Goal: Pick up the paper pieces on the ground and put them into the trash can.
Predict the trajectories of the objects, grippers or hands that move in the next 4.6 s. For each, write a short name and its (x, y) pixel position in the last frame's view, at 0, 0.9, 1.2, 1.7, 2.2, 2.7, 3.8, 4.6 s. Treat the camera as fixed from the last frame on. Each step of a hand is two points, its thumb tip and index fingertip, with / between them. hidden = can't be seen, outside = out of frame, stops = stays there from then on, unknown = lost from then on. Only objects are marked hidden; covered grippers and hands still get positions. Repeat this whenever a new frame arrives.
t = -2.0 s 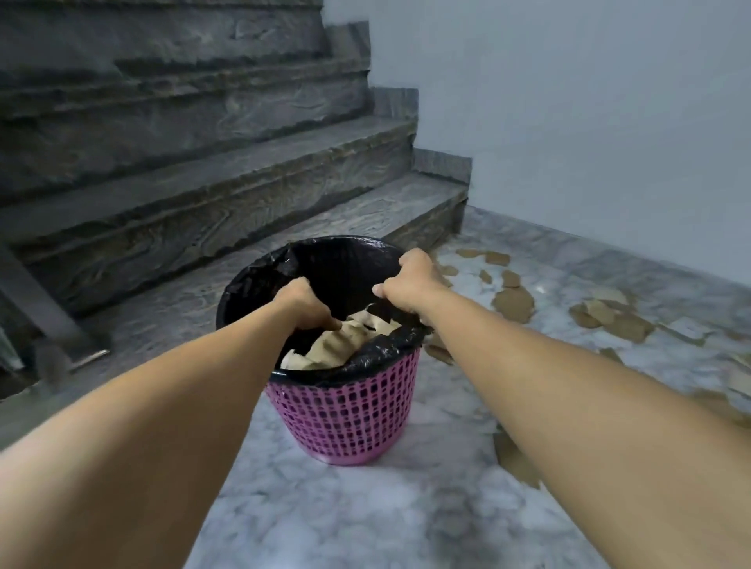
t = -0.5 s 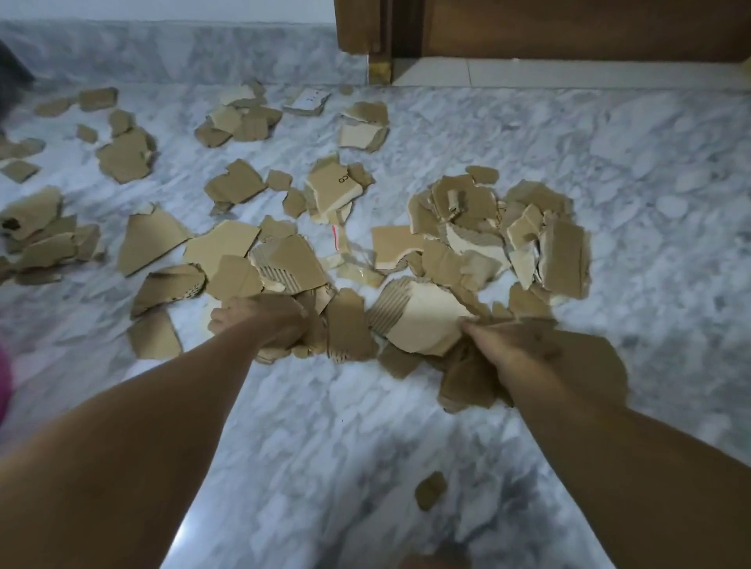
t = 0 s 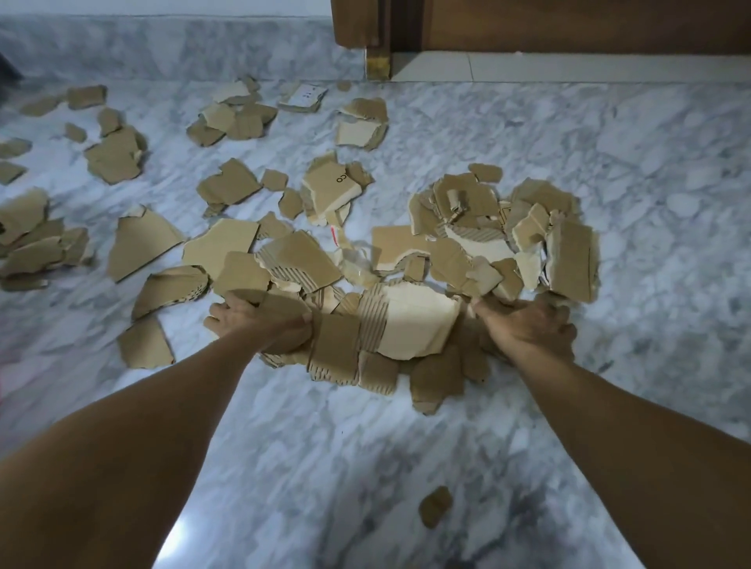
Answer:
bunch of brown cardboard scraps: (285, 323) (308, 329) (307, 335) (287, 332) outside hidden hidden hidden
bunch of large white and brown cardboard pieces: (413, 324) (395, 317) (387, 317) (374, 311) (225, 212) outside hidden hidden
bunch of small torn cardboard scraps: hidden hidden hidden hidden hidden hidden (73, 467) (299, 393)
left hand: (310, 318)/(233, 305) (323, 323)/(261, 314) (319, 327)/(269, 310) (294, 331)/(267, 313) outside unknown
right hand: (473, 298)/(544, 301) (398, 291)/(425, 301) (374, 313)/(408, 310) (375, 310)/(396, 293) (211, 202)/(253, 175) outside outside (416, 526)/(414, 460)

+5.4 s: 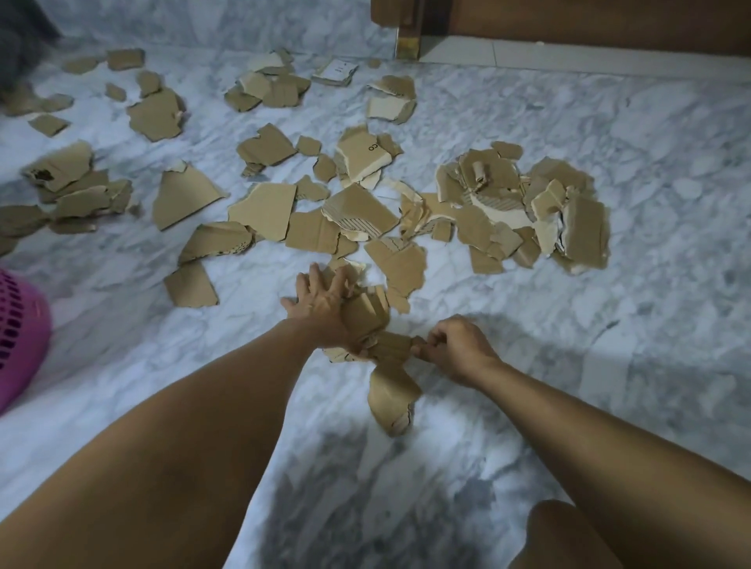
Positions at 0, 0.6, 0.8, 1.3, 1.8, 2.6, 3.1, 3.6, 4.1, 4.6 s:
bunch of small torn cardboard scraps: (357, 311) (358, 305) (352, 297) (321, 248) (324, 228) (272, 234) (215, 289) (190, 279) outside hidden
handful of tan cardboard scraps: (393, 393) (382, 399) (394, 358) (385, 273) (372, 285) (346, 308) (324, 319) (316, 310) (47, 99) outside
left hand: (362, 355)/(345, 274) (345, 320)/(351, 283) (333, 307)/(331, 282) (334, 261)/(314, 251) (337, 257)/(310, 199) (279, 256)/(250, 243) (241, 298)/(190, 277) (220, 292)/(185, 270) outside outside
right hand: (411, 349)/(435, 362) (372, 406)/(394, 370) (398, 359)/(401, 341) (383, 262)/(409, 236) (380, 280)/(412, 246) (334, 305)/(371, 281) (314, 326)/(341, 283) (300, 314)/(325, 294) outside/(72, 92) outside

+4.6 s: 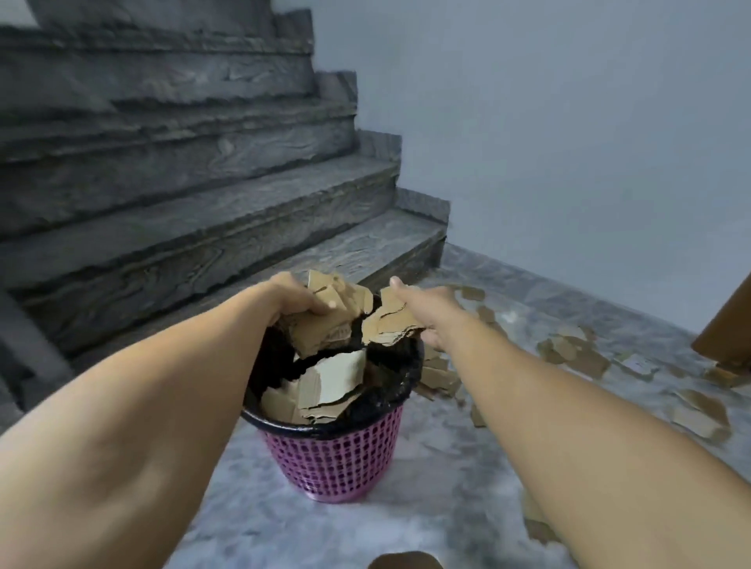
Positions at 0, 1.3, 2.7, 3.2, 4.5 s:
pink trash can with black liner: (332, 411) (487, 395) (502, 344) stops
stack of flat brown cardboard pieces: hidden hidden (583, 528) (576, 518) (679, 502)
left hand: (341, 312)/(312, 306) (443, 386)/(413, 327) (607, 499)/(593, 467) (571, 551)/(556, 471) (657, 502)/(630, 462)
right hand: (385, 273)/(418, 291) (562, 396)/(596, 369) (739, 565)/outside outside outside

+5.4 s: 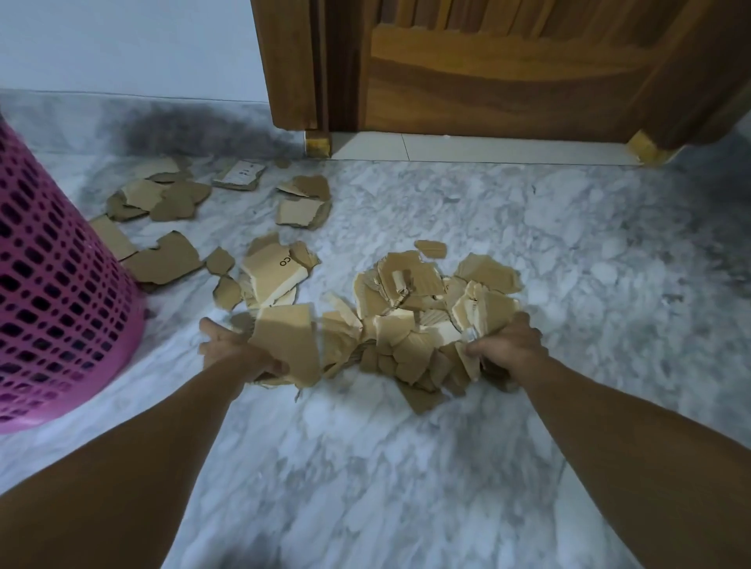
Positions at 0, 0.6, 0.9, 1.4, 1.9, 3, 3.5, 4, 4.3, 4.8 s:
stack of flat brown cardboard pieces: (285, 344) (309, 337) (315, 338) (194, 266) hidden hidden hidden hidden hidden hidden
stack of long cardboard pieces: (493, 328) (432, 331) (405, 333) (354, 254) outside hidden hidden hidden hidden hidden
cardboard bunch with black printed letters: (273, 270) (273, 270) (273, 270) (273, 270) (273, 270) (273, 270) (273, 270) (273, 270) (273, 270) (280, 256)
left hand: (283, 369)/(228, 337) (315, 367)/(290, 342) (320, 359)/(294, 331) (210, 296)/(173, 240) outside outside (290, 380)/(283, 303) (329, 421)/(308, 311) (314, 366)/(297, 288) (307, 281)/(253, 234)
right hand: (459, 349)/(515, 324) (396, 335)/(443, 326) (388, 349)/(413, 331) (340, 267)/(349, 247) outside (5, 15)/(86, 54) (398, 332)/(413, 324) (388, 357)/(417, 339) (385, 313)/(402, 291) (369, 280)/(385, 253)

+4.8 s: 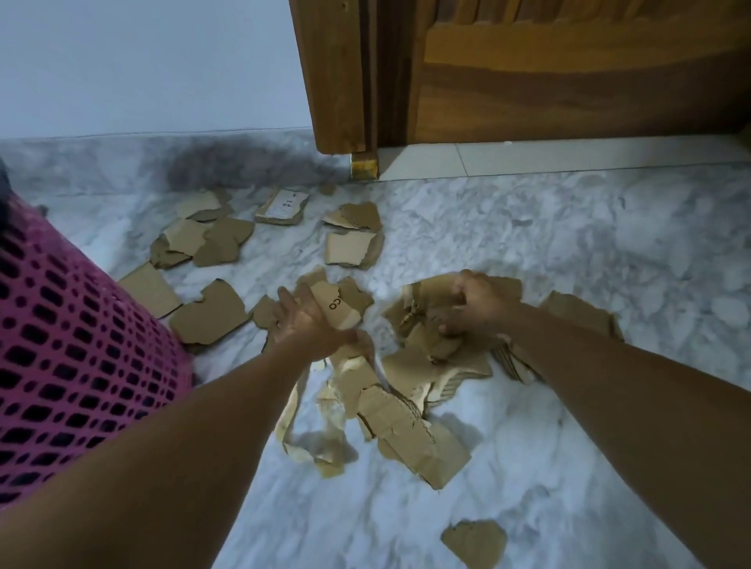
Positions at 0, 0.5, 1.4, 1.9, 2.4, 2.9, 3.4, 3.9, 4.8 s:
cardboard bunch with black printed letters: (332, 305) (341, 314) (262, 278) outside hidden hidden hidden hidden hidden
bunch of wide ragged cardboard pieces: (437, 314) (414, 312) (418, 230) outside outside hidden hidden hidden hidden
bunch of pale corrugated cardboard scraps: (541, 363) (541, 363) (541, 363) (541, 363) (541, 363) (541, 363) (541, 363) (532, 348) (508, 314)
left hand: (364, 337)/(301, 282) (364, 330)/(320, 292) (291, 276)/(250, 218) outside outside (176, 247)/(167, 219) (370, 444)/(297, 364) (412, 459)/(370, 349) (396, 432)/(380, 395)
right hand: (436, 334)/(452, 299) (421, 333)/(430, 309) (410, 263)/(412, 218) outside outside (332, 243)/(357, 228) (531, 365)/(560, 346) (515, 371)/(558, 294) (494, 321)/(510, 300)

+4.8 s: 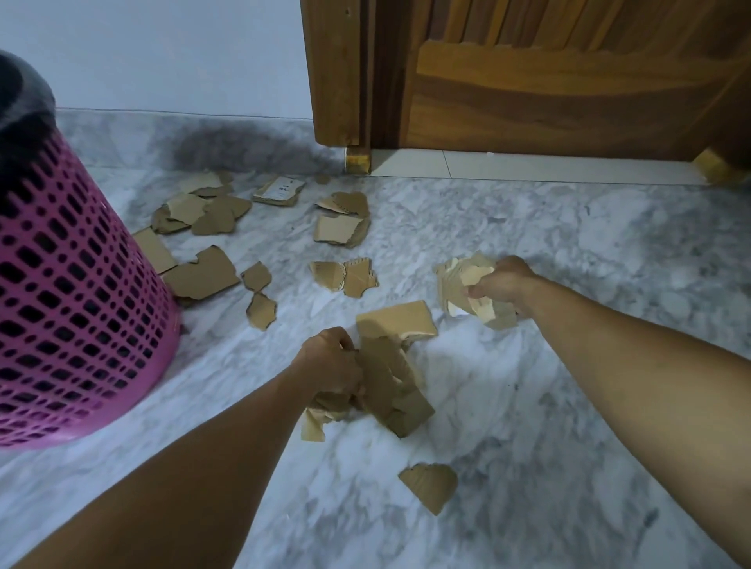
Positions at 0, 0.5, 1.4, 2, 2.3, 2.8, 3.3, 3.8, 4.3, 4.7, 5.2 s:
bunch of cardboard scraps with tape strip: (370, 385) (389, 389) (376, 372) outside outside outside hidden hidden hidden hidden hidden
bunch of pale corrugated cardboard scraps: (475, 290) (431, 328) (444, 299) (268, 20) outside outside hidden hidden hidden hidden hidden
small handful of cardboard bits with triangular piece: (429, 485) (429, 485) (429, 485) (429, 485) (429, 485) (429, 485) (429, 485) (429, 486) (434, 320) (442, 265) (335, 278)
small handful of brown cardboard bits: (205, 276) (205, 276) (205, 276) (205, 276) (205, 276) (205, 276) (205, 276) (205, 276) (205, 276) (216, 276) (253, 286)
left hand: (366, 384)/(354, 353) (392, 399)/(367, 354) (379, 371)/(356, 366) (18, 2)/outside outside outside (198, 178)/(174, 177) (337, 435)/(338, 355) (338, 389)/(329, 342) (283, 304)/(244, 259) (269, 320)/(253, 252)
right hand: (462, 294)/(479, 279) (417, 352)/(427, 300) (434, 309)/(452, 281) (279, 20)/(286, 20) outside outside (350, 287)/(357, 266) (438, 523)/(425, 459) (437, 325)/(439, 328) (433, 265)/(445, 260) (323, 275)/(345, 254)

